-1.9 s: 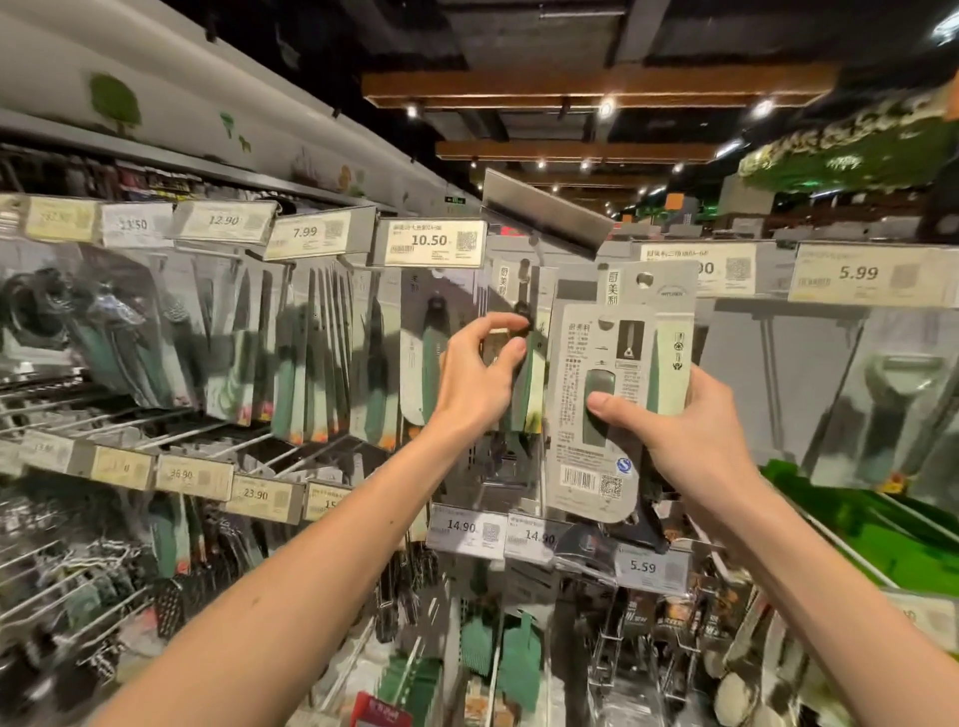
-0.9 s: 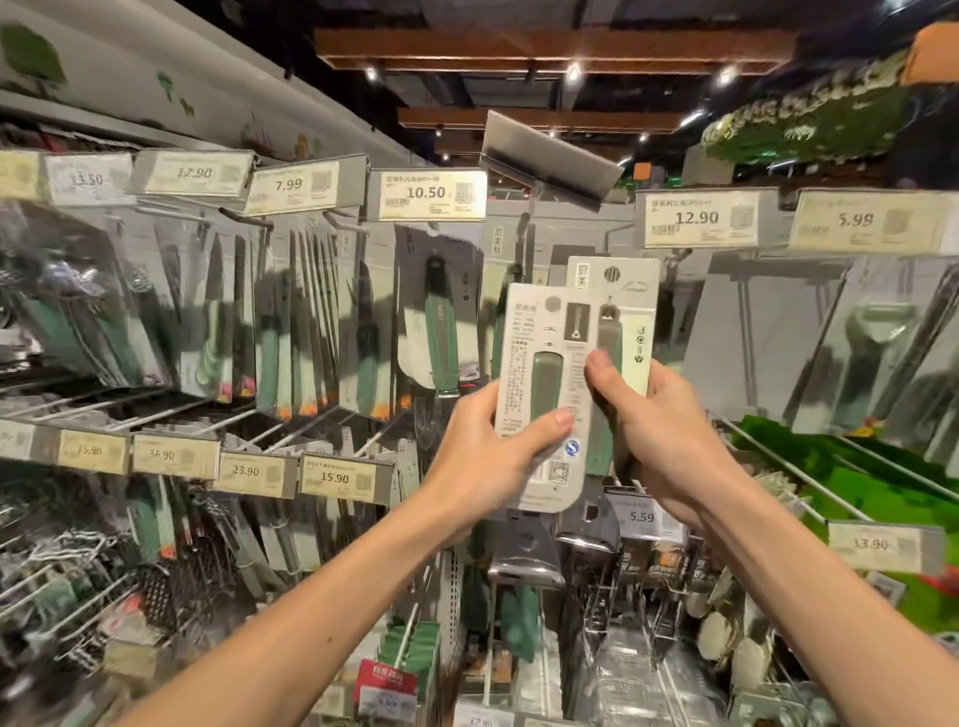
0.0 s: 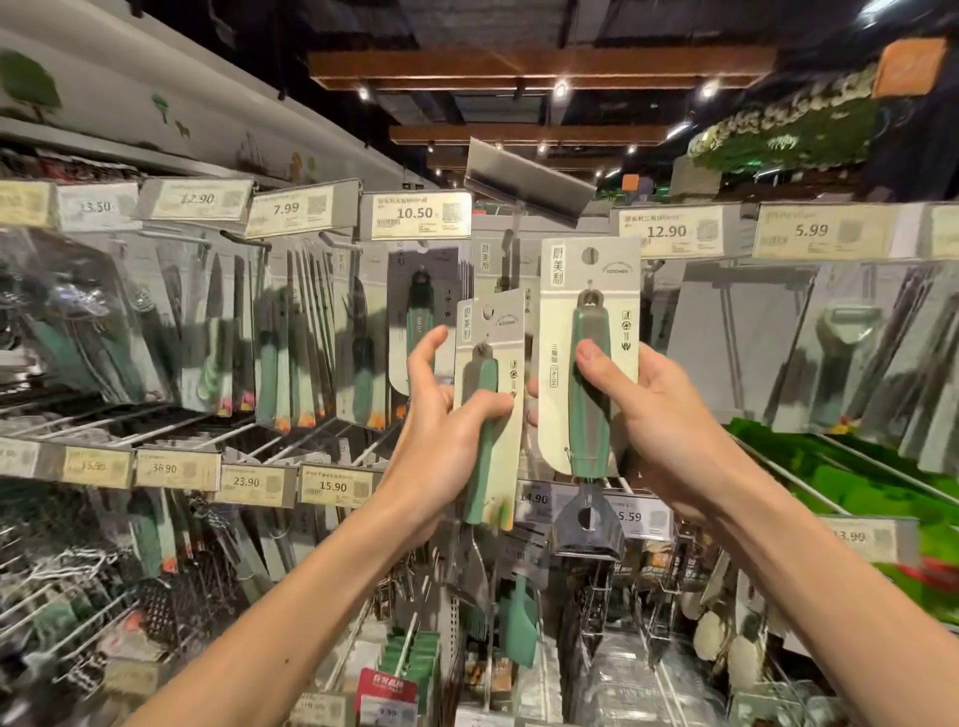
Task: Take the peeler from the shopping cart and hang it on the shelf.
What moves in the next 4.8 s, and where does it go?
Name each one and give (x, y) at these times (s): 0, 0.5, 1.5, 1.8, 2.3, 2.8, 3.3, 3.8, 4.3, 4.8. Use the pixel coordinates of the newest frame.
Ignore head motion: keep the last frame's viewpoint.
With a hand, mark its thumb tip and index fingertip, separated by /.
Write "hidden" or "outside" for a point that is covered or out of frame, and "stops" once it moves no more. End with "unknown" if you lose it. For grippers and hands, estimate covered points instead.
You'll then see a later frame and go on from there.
green-handled Y peeler on card: (487, 432) (497, 338) (502, 311) hidden hidden hidden hidden hidden hidden hidden
green-handled Y peeler on card: (589, 387) (614, 385) (566, 409) (527, 363) (512, 353) (502, 343) stops
left hand: (525, 384)/(456, 316) (511, 302)/(502, 257) (558, 361)/(530, 300) (513, 310)/(516, 274) (506, 288)/(500, 259) (499, 323)/(499, 269) (401, 644)/(363, 652) outside outside outside
right hand: (580, 348)/(555, 341) (601, 350)/(589, 339) (566, 356)/(569, 351) (528, 336)/(546, 291) (510, 317)/(521, 285) (506, 339)/(523, 298) (477, 669)/(507, 653) outside outside outside

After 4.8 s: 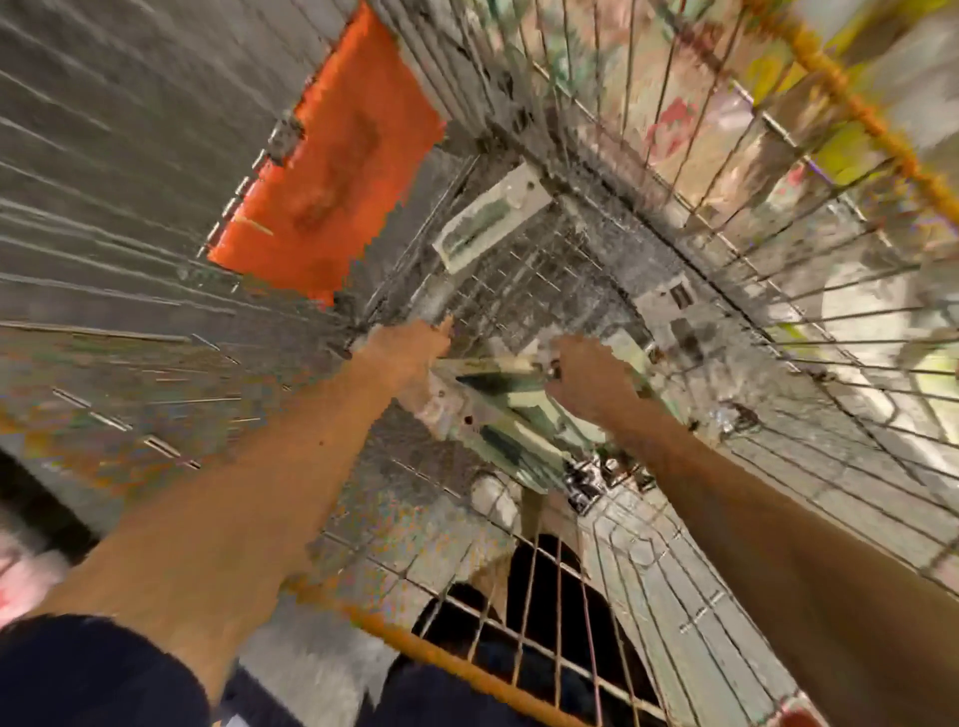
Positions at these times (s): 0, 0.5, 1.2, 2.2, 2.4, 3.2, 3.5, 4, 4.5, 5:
pale green straight peeler on long card: hidden (427, 411) (448, 411) (335, 258) (197, 212) hidden hidden hidden hidden hidden
green-handled Y peeler on card: hidden hidden (539, 344) (563, 280) (597, 194) hidden hidden hidden hidden hidden
green-handled Y peeler on card: hidden hidden hidden (436, 274) (382, 252) hidden hidden hidden hidden hidden
left hand: (424, 396)/(442, 344) (421, 412)/(434, 373) (477, 411)/(469, 396) (349, 207)/(305, 220) (119, 97)/(152, 143) unknown
right hand: (541, 377)/(550, 351) (508, 393)/(526, 365) (560, 341)/(557, 337) (559, 299)/(553, 314) (504, 281)/(544, 254) unknown

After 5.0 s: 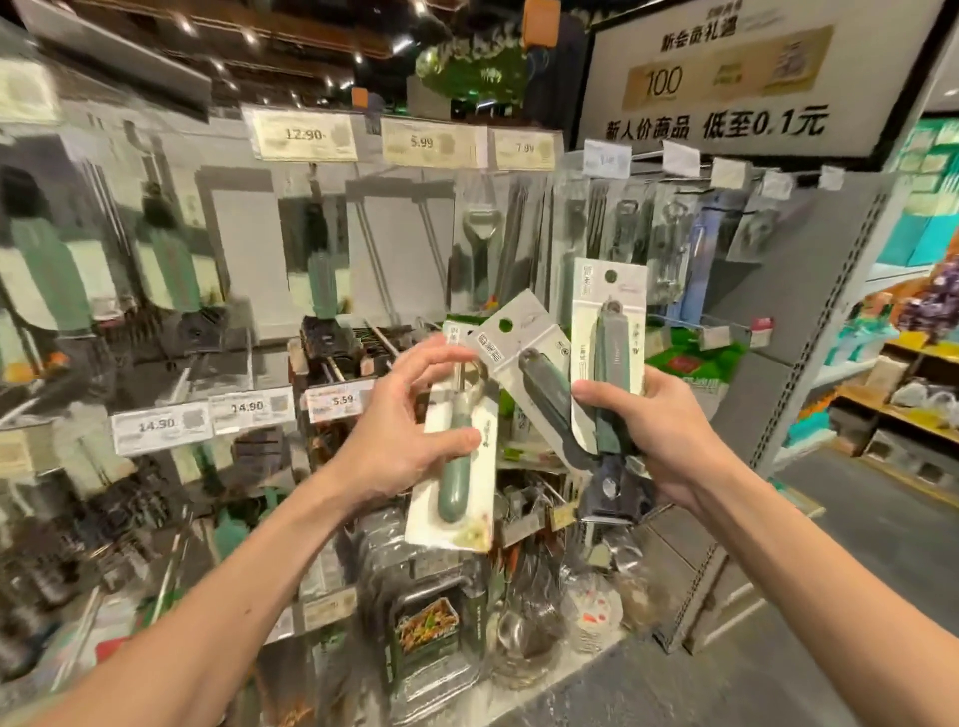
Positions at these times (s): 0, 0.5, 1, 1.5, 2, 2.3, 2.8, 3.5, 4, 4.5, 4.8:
pale green straight peeler on long card: (457, 447) (475, 370) (544, 320) (626, 285) (680, 246) (672, 238) (669, 233) (669, 233) hidden hidden hidden
green-handled Y peeler on card: (611, 367) (590, 302) (656, 262) (719, 252) (728, 247) (728, 243) (723, 242) (676, 289) (446, 350) (208, 269) (164, 234)
green-handled Y peeler on card: (545, 387) (520, 331) (568, 291) (628, 275) (625, 267) (625, 263) (621, 263) (564, 326) (327, 444) (107, 418) (103, 380)
white 6.99 price tag holder: (607, 159) (607, 159) (607, 159) (607, 159) (627, 142) (627, 126) (627, 125) (638, 162) hidden hidden hidden
left hand: (484, 441)/(480, 354) (473, 384)/(429, 291) (527, 265)/(513, 269) (598, 240)/(580, 194) (633, 207)/(622, 142) (623, 204)/(605, 127) (608, 225)/(587, 134) (620, 286)/(600, 273) (357, 350)/(337, 351) (60, 278)/(92, 343) (36, 267)/(49, 313)
right hand: (571, 386)/(582, 372) (554, 320)/(558, 309) (612, 280)/(614, 274) (676, 264)/(670, 262) (681, 259)/(679, 255) (683, 253)/(682, 246) (679, 253)/(675, 247) (631, 309)/(623, 296) (419, 362)/(414, 354) (203, 266)/(196, 261) (167, 224)/(167, 231)

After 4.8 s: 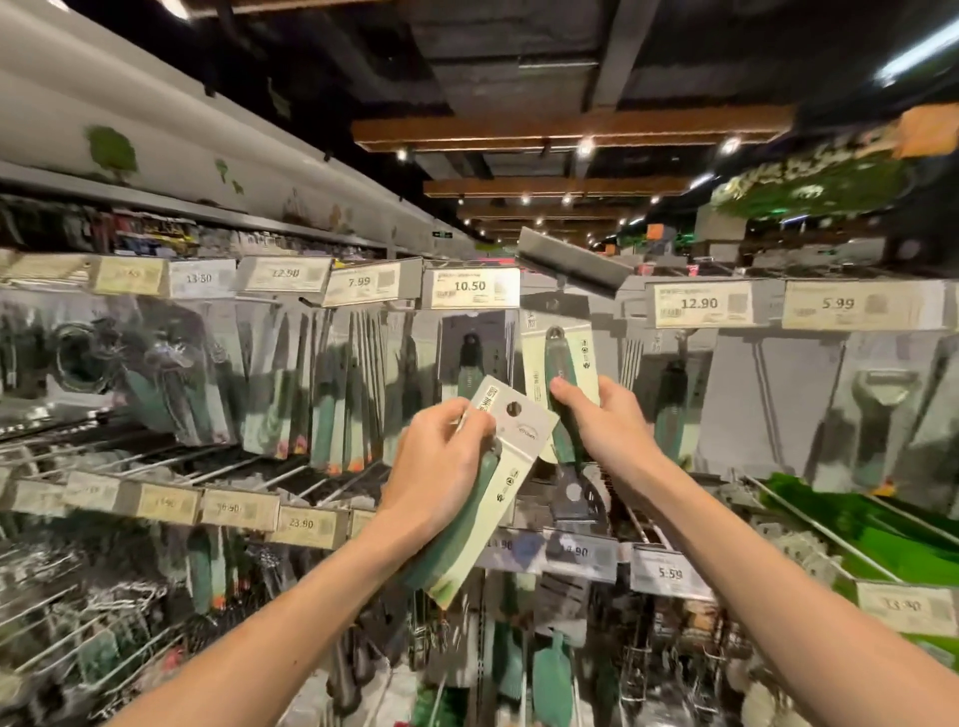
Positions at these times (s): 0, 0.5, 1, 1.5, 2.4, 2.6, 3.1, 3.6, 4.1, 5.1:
green-handled Y peeler on card: (562, 390) (546, 385) (535, 373) hidden hidden hidden hidden hidden hidden hidden
green-handled Y peeler on card: (477, 495) (484, 469) (492, 470) (557, 417) (548, 394) stops
left hand: (484, 413)/(484, 452) (483, 385)/(501, 405) (484, 386)/(504, 404) (558, 380)/(553, 347) (536, 400)/(542, 336) (534, 417)/(546, 389) outside unknown
right hand: (558, 377)/(553, 380) (537, 376)/(544, 395) (554, 422)/(585, 403) (549, 428)/(565, 387) (547, 409)/(560, 367) (577, 440)/(578, 425) outside unknown

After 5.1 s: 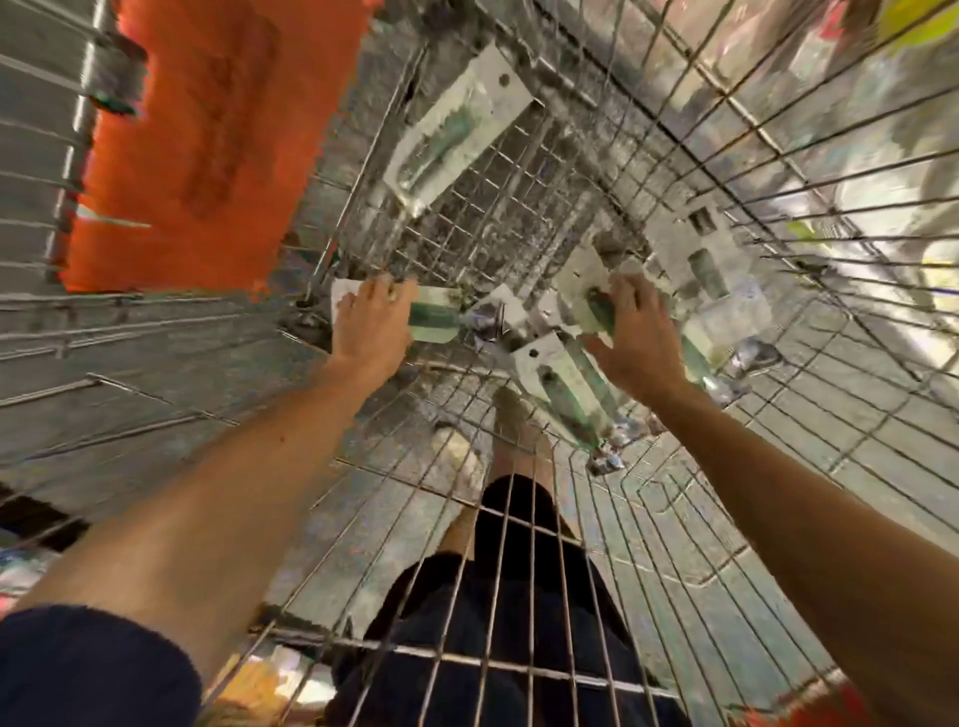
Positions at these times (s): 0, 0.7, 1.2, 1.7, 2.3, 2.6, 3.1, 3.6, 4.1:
green-handled Y peeler on card: (412, 313) (409, 318) (468, 308) (519, 286) hidden hidden hidden hidden hidden
green-handled Y peeler on card: (599, 307) (600, 325) (629, 319) (642, 353) hidden hidden hidden hidden hidden
green-handled Y peeler on card: (682, 352) (648, 339) (685, 365) (751, 650) hidden hidden hidden hidden hidden
left hand: (403, 338)/(404, 280) (406, 338)/(399, 304) (513, 321)/(478, 300) (592, 359)/(563, 320) unknown
right hand: (576, 336)/(616, 273) (597, 364)/(637, 312) (617, 363)/(656, 296) (596, 522)/(636, 352) unknown

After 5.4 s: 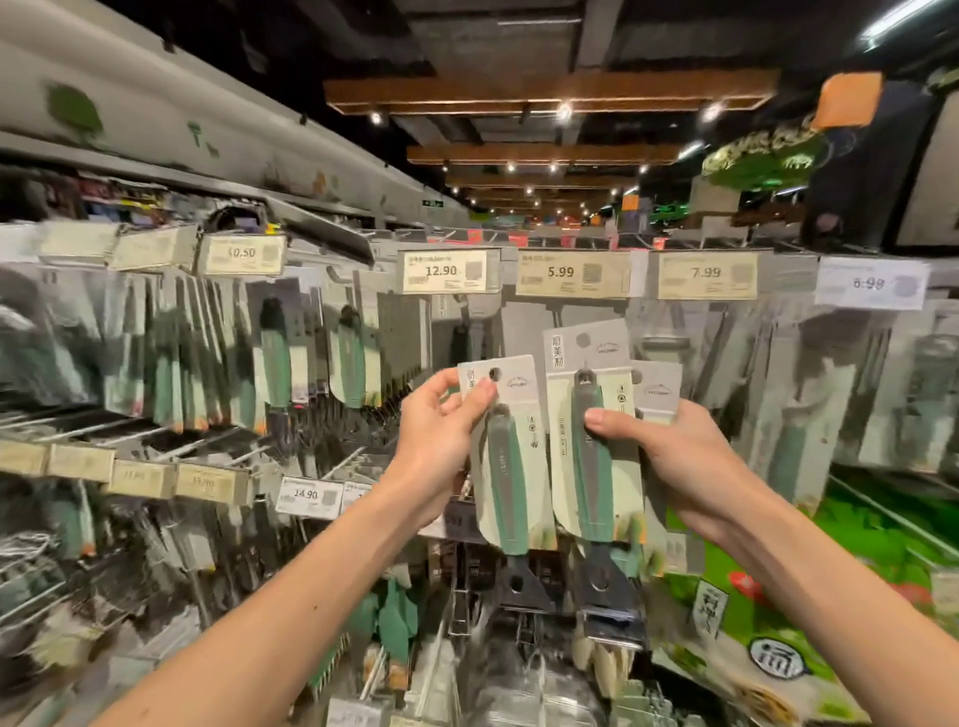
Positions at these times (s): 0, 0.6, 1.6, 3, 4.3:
green-handled Y peeler on card: (506, 468) (443, 397) (446, 370) hidden hidden
green-handled Y peeler on card: (593, 447) (514, 412) (501, 405) (448, 365) hidden
green-handled Y peeler on card: (653, 465) (559, 429) (545, 415) (510, 444) (453, 384)
yellow 12.90 price tag holder: (447, 271) (446, 253) (452, 227) (451, 232) (451, 242)
left hand: (489, 385)/(491, 377) (436, 312)/(433, 256) (442, 309)/(419, 230) (441, 325)/(407, 244) (444, 317)/(442, 304)
right hand: (585, 423)/(585, 398) (511, 390)/(515, 368) (494, 386)/(504, 362) (498, 369)/(488, 378) (440, 330)/(483, 254)

